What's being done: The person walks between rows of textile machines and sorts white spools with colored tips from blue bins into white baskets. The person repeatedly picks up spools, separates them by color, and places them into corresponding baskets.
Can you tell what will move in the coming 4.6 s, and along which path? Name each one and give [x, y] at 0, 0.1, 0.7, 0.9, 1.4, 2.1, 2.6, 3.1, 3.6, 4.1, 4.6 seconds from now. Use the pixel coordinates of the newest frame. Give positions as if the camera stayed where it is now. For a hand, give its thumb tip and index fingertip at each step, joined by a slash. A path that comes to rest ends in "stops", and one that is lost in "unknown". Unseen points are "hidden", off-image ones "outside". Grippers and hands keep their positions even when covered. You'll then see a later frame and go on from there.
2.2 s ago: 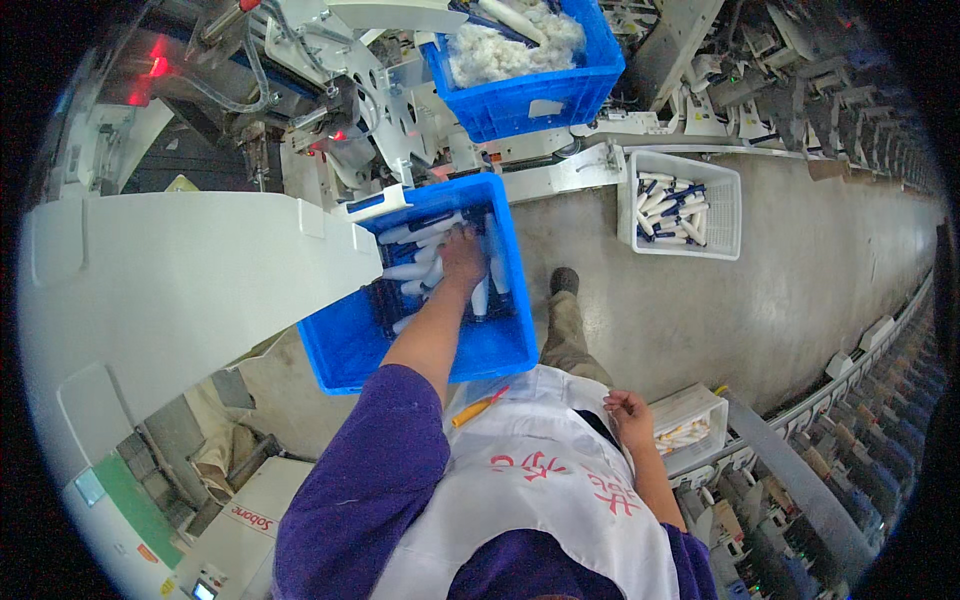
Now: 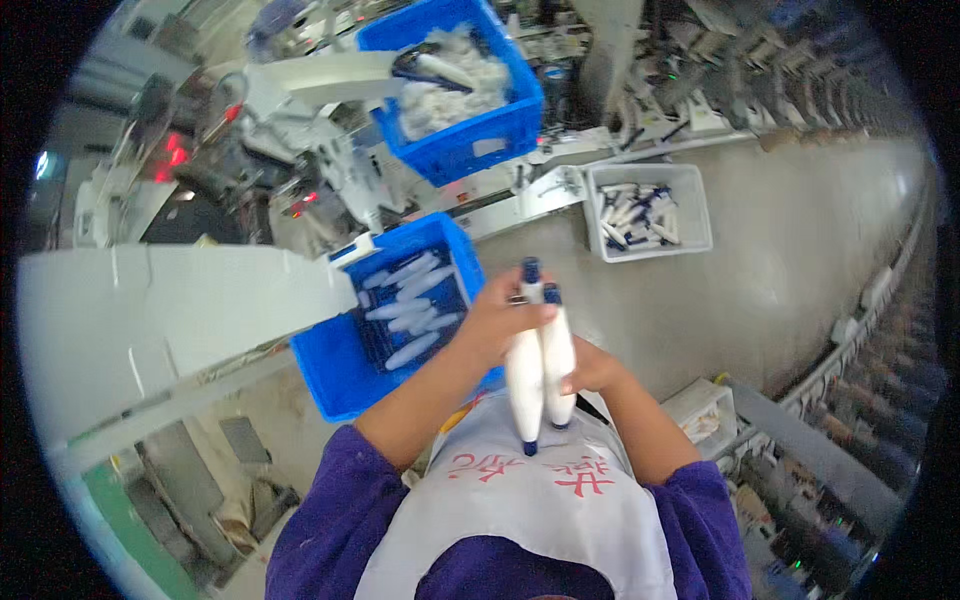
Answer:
bunch of three white spools with blue tips: [538, 360] [543, 361] [532, 394] [559, 377] [669, 340] [697, 295] [700, 272] [727, 263] [687, 272] [691, 269] [686, 258]
left hand: [533, 325]/[529, 292] [553, 313]/[548, 283] [537, 383]/[556, 301] [556, 389]/[544, 300] [562, 340]/[565, 314] [642, 275]/[637, 262] [656, 258]/[652, 245] [628, 259]/[627, 251] [623, 212]/[620, 206] [638, 214]/[636, 196] [631, 218]/[627, 210]
right hand: [553, 397]/[517, 334] [569, 387]/[530, 338] [578, 448]/[504, 398] [586, 433]/[537, 367] [689, 353]/[655, 326] [716, 304]/[679, 293] [714, 275]/[693, 265] [744, 275]/[714, 254] [702, 279]/[673, 266] [708, 277]/[678, 265] [707, 269]/[677, 255]

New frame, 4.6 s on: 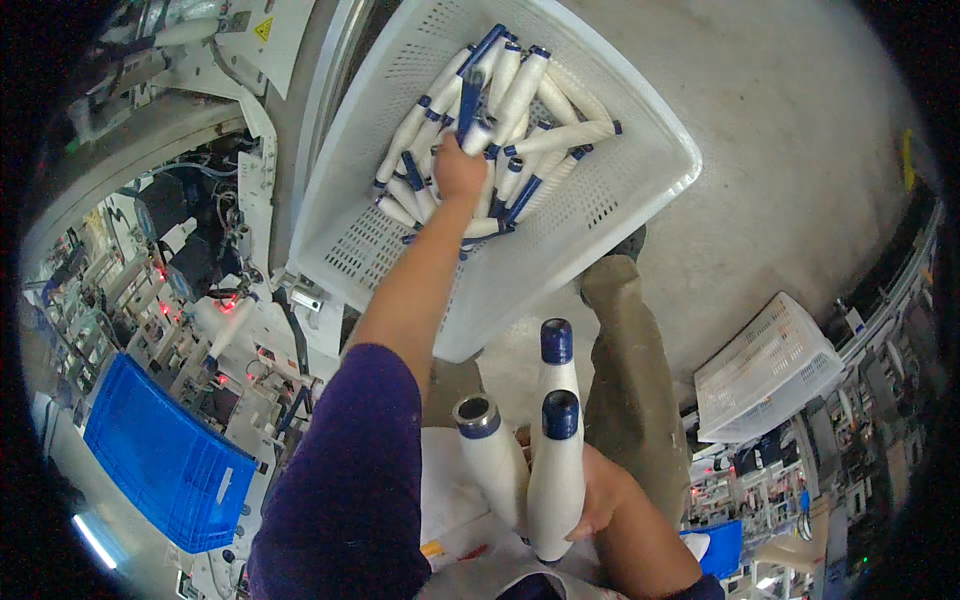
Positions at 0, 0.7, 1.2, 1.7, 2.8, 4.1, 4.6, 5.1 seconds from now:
bunch of three white spools with blue tips: [533, 457] [529, 441] [492, 434] [509, 411] [503, 430] hidden hidden hidden
empty dark blue tube: [468, 108] [522, 190] hidden hidden hidden hidden hidden hidden
partly wound white spool with blue tube: hidden [419, 190] [419, 190] [419, 190] [444, 179] hidden hidden hidden
left hand: [480, 155]/[463, 144] [508, 218]/[478, 190] [456, 235]/[417, 216] [468, 233]/[452, 205] [451, 224]/[451, 205] [409, 475]/[404, 453] outside [358, 558]/[352, 551]
right hand: [566, 538]/[508, 451] [551, 515]/[505, 421] [511, 497]/[471, 418] [522, 460]/[490, 396] [520, 485]/[478, 418] [563, 371]/[587, 306] outside/[468, 599] [384, 598]/[381, 585]

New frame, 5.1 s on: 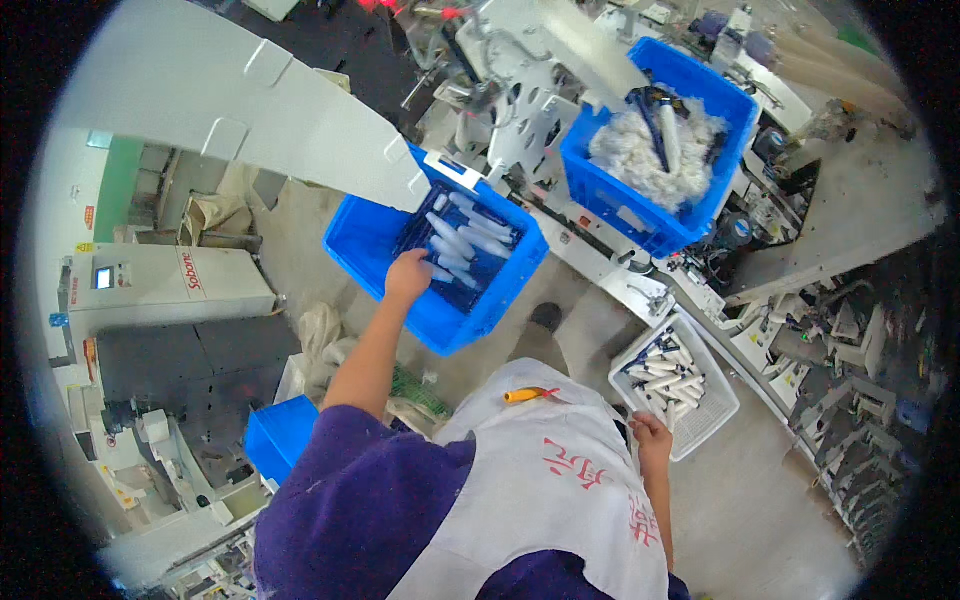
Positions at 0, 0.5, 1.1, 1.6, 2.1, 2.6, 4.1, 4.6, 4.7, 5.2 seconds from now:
left hand: [426, 267]/[426, 254] [462, 283]/[468, 266] [464, 297]/[467, 293] [477, 276]/[478, 268] [491, 267]/[506, 253] [500, 264]/[502, 257] [501, 266]/[507, 250] [515, 255]/[520, 249] [524, 252]/[531, 243] [512, 275]/[522, 253]
right hand: [636, 425]/[634, 418] [590, 416]/[589, 406] [586, 415]/[585, 404] [582, 412]/[582, 402] [578, 410]/[577, 400] [574, 415]/[573, 404] [571, 408]/[570, 397] stops

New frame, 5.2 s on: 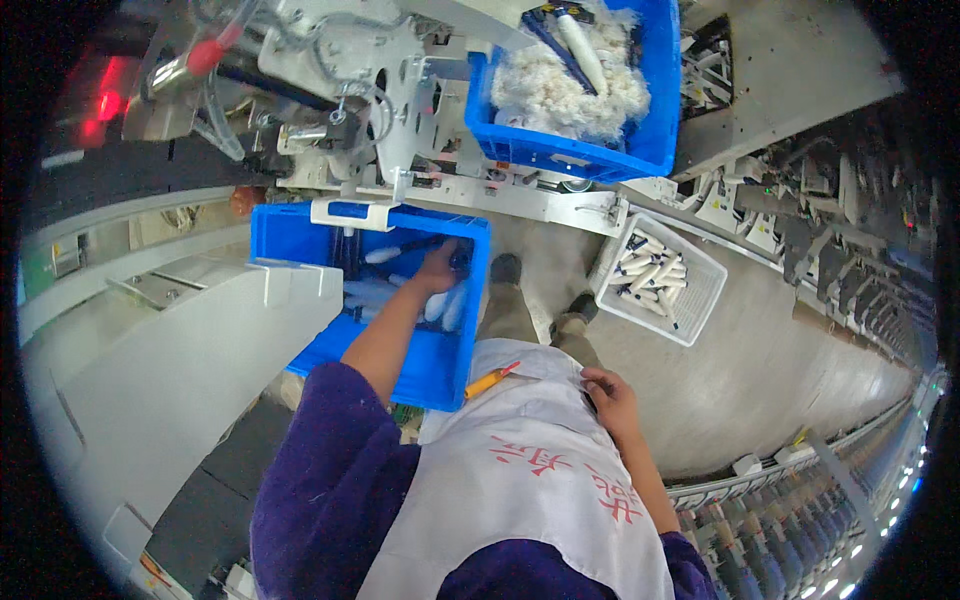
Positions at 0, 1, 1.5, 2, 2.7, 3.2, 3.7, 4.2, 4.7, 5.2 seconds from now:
bunch of three white spools with blue tips: [446, 273] [675, 371] [701, 340] hidden hidden hidden hidden hidden hidden hidden
full white spool with blue tip: [581, 51] [581, 51] [581, 51] [581, 51] [553, 35] [735, 85] [722, 309] [724, 332] [740, 353] [737, 372]
empty dark blue tube: [562, 57] [562, 57] [562, 57] [562, 57] [562, 57] [562, 57] [565, 65] [574, 48] [611, 105] [573, 128]
left hand: [464, 270]/[463, 242] [714, 331]/[705, 311] [700, 353]/[690, 336] [669, 291]/[674, 276] [563, 41]/[535, 31] [736, 105]/[728, 97] [558, 44]/[552, 36] [547, 34]/[543, 36] [581, 108]/[590, 98] [546, 127]/[540, 126]
right hand: [590, 384]/[587, 375] [666, 392]/[664, 328] [698, 352]/[693, 340] [634, 423]/[629, 426] [660, 371]/[660, 361] [707, 307]/[726, 286] [703, 311]/[706, 296] [717, 324]/[718, 313] [735, 346]/[733, 336] [730, 365]/[728, 356]

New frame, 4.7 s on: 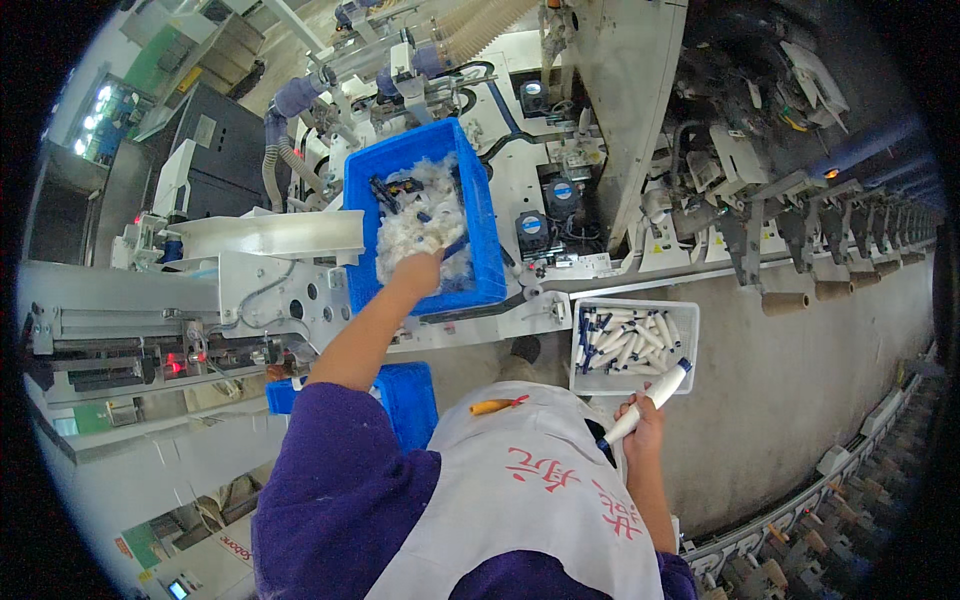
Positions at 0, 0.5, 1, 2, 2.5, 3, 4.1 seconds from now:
full white spool with blue tip: [648, 400] [658, 417] [677, 416] hidden hidden hidden hidden
empty dark blue tube: [444, 253] [425, 284] [429, 267] [336, 446] hidden hidden hidden
pair of white spools with blue tips: hidden hidden hidden [372, 443] [372, 443] [391, 449] [316, 457]
left hand: [426, 267]/[437, 252] [408, 293]/[410, 290] [411, 303]/[409, 276] [340, 469]/[331, 457] [384, 439]/[384, 430] [404, 459]/[409, 449] [355, 443]/[363, 421]
right hand: [640, 396]/[646, 385] [647, 414]/[653, 404] [669, 412]/[677, 408] [631, 432]/[628, 430] [529, 476]/[527, 469] [523, 489]/[522, 480] [441, 473]/[442, 452]

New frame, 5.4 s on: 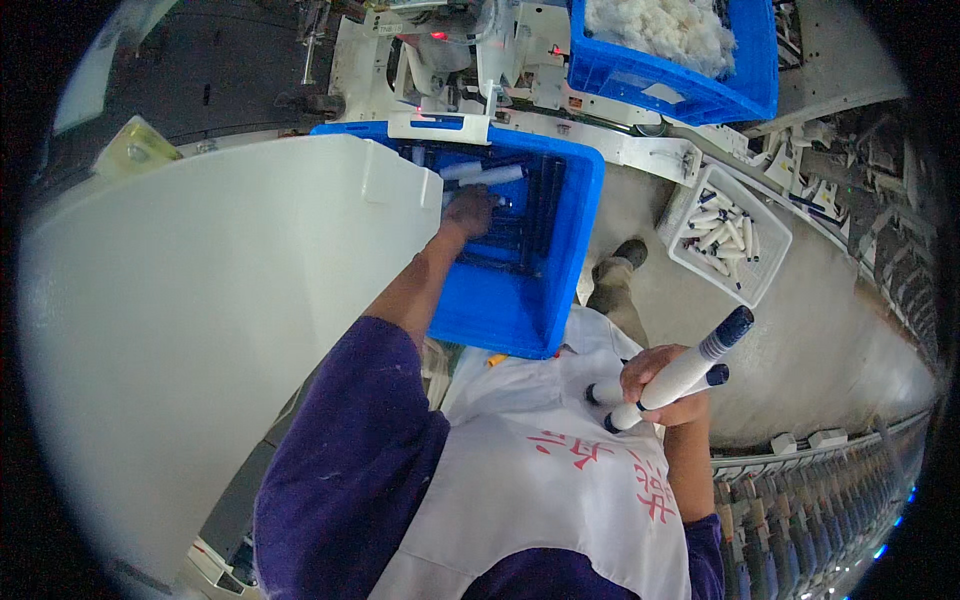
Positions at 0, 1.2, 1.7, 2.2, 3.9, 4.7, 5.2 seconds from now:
pair of white spools with blue tips: [670, 378] [667, 356] [705, 341] [792, 368] hidden hidden hidden
bunch of white spools with blue tubes: [474, 187] [472, 188] [495, 210] [804, 392] hidden hidden hidden
small partly wound white spool: hidden hidden hidden [493, 177] [493, 177] [469, 181] hidden
left hand: [483, 212]/[491, 202] [506, 200]/[506, 188] [482, 231]/[475, 206] [715, 305]/[709, 275] [643, 278]/[645, 261] [500, 177]/[499, 164] [432, 189]/[425, 186]
right hand: [647, 423]/[649, 381] [642, 404]/[641, 357] [652, 370]/[657, 336] [723, 369]/[716, 323] [707, 367]/[703, 365] [568, 332]/[570, 318] [650, 305]/[659, 329]

